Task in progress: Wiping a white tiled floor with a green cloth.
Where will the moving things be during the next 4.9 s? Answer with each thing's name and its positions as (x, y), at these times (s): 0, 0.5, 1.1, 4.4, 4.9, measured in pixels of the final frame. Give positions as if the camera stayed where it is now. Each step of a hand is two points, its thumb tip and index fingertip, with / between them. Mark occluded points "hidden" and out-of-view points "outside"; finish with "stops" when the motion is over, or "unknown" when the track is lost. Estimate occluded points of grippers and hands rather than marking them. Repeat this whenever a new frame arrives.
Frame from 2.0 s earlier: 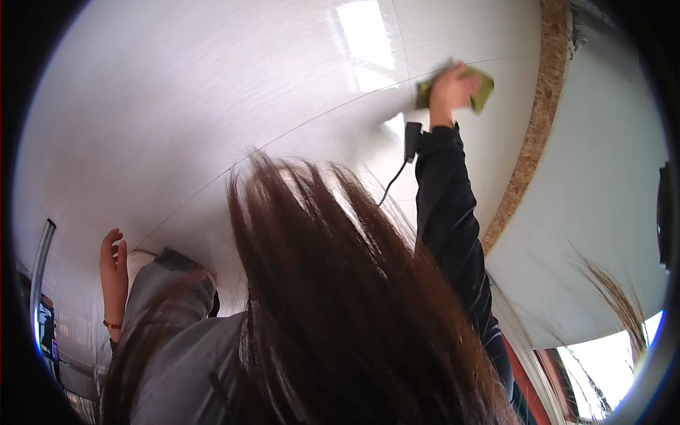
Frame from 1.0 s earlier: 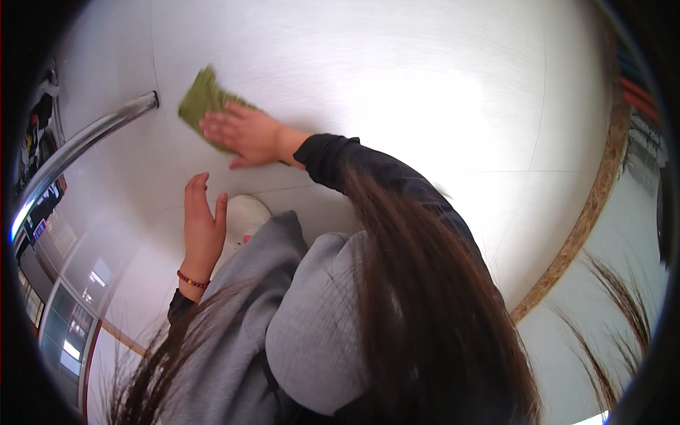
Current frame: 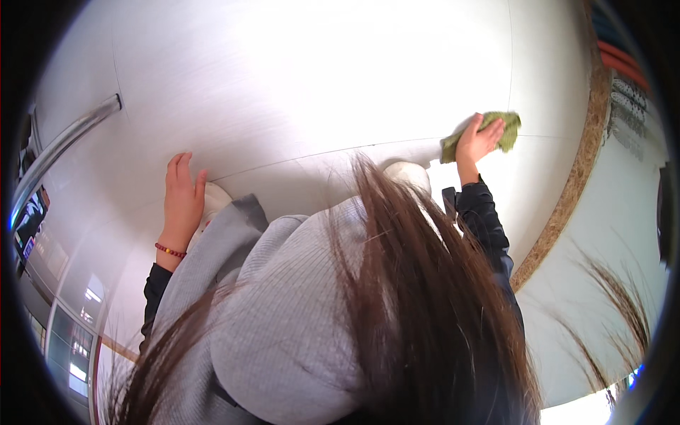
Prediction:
green cloth: (482, 136) (391, 51) (213, 134) (293, 178) (293, 178)
left hand: (200, 173)/(190, 152) (174, 183)/(165, 157) (180, 168)/(162, 148) (155, 285)/(171, 257) (141, 260)/(158, 258)
right hand: (478, 112)/(502, 119) (348, 33)/(391, 16) (242, 182)/(211, 156) unknown

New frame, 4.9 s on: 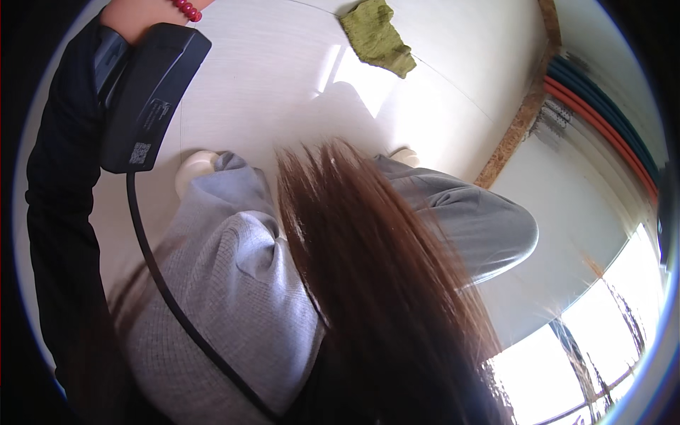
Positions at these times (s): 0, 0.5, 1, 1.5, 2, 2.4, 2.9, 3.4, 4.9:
green cloth: (377, 38) (377, 38) (370, 60) (428, 145) (300, 38) (409, 84) outside (363, 79) (280, 53)
left hand: outside outside (296, 6)/(284, 16) (129, 36)/(102, 28) (152, 77)/(107, 63) (154, 84)/(108, 71) (171, 79)/(126, 61) (154, 88)/(114, 73) (254, 48)/(198, 36)

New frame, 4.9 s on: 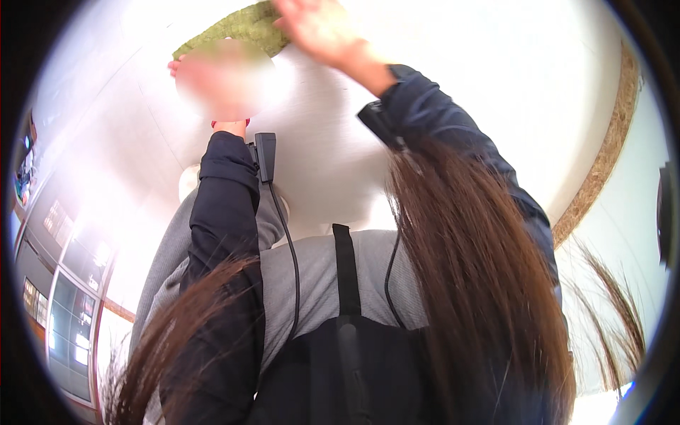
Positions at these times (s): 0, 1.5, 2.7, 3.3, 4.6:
green cloth: (242, 32) (229, 26) (206, 29) (210, 24) (311, 190)
left hand: (232, 38)/(178, 56) (217, 22)/(159, 34) (209, 37)/(158, 70) (216, 26)/(163, 46) (310, 194)/(300, 228)
right hand: (280, 23)/outside (247, 38)/(236, 3) (234, 12)/outside (233, 11)/outside (319, 183)/(300, 193)

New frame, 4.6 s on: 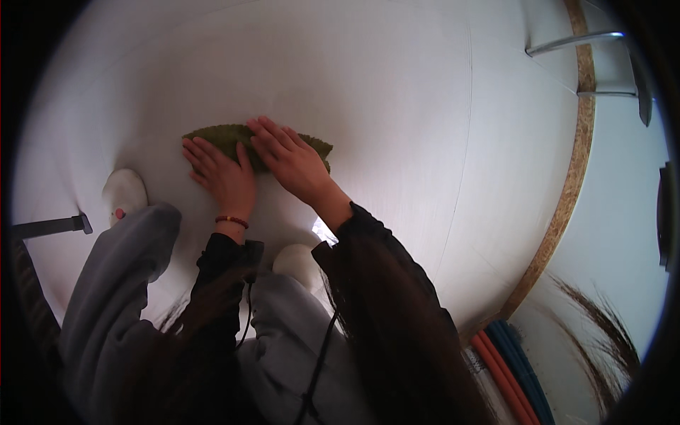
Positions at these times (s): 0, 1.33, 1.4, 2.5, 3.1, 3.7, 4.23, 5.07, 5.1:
green cloth: (255, 147) (260, 88) (261, 89) (271, 89) (203, 78) (285, 60) (337, 142) (243, 70) (251, 77)
left hand: (241, 144)/(196, 135) (254, 72)/(223, 40) (253, 72)/(224, 40) (261, 81)/(250, 41) (199, 88)/(159, 93) (289, 66)/(245, 39) (337, 155)/(305, 113) (244, 80)/(212, 50) (251, 89)/(220, 57)
right hand: (271, 158)/(257, 137) (301, 108)/(307, 98) (305, 110)/(310, 100) (346, 98)/(364, 79) (206, 58)/(201, 32) (314, 38)/(364, 23) (370, 125)/(414, 123) (266, 36)/(304, 6) (270, 45)/(305, 13)

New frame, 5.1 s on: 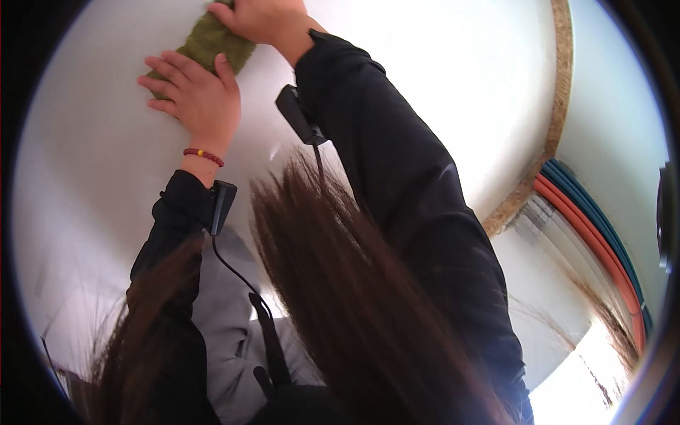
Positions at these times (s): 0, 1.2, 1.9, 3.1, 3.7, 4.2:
green cloth: (215, 45) (429, 116) (383, 116) (125, 117) (206, 143) (218, 151)
left hand: (223, 54)/(166, 52) (428, 121)/(421, 86) (372, 120)/(409, 82) (115, 133)/(73, 152) (203, 159)/(150, 182) (219, 167)/(163, 191)
right hand: (213, 5)/outside (448, 110)/(472, 109) (395, 141)/(392, 178) (120, 122)/(128, 62) (214, 147)/(203, 103) (229, 149)/(203, 135)

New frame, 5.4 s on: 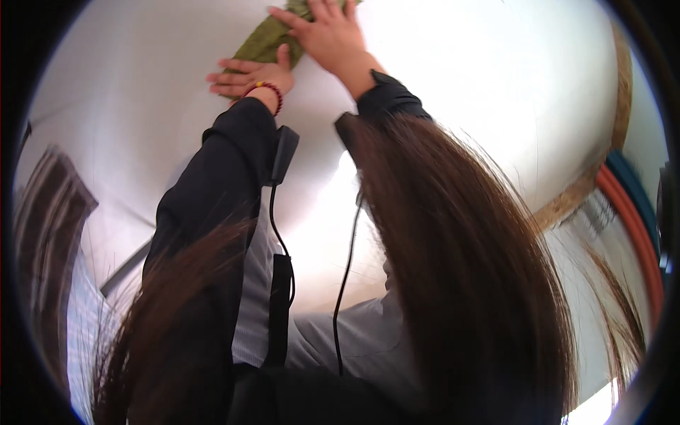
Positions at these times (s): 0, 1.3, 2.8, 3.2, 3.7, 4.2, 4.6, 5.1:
green cloth: (276, 38) (281, 26) (336, 91) (308, 38) (221, 61) (205, 110) (255, 119) (373, 192)
left hand: (289, 45)/(217, 62) (274, 32)/(205, 43) (318, 78)/(333, 34) (282, 38)/outside (200, 85)/(166, 71) (198, 139)/(161, 152) (246, 139)/(201, 144) (369, 197)/(355, 164)
right hand: (289, 31)/(271, 6) (295, 22)/outside (332, 100)/(380, 105) (308, 50)/(348, 34) (226, 72)/(239, 39) (211, 120)/(208, 92) (263, 124)/(264, 94) (385, 204)/(408, 195)

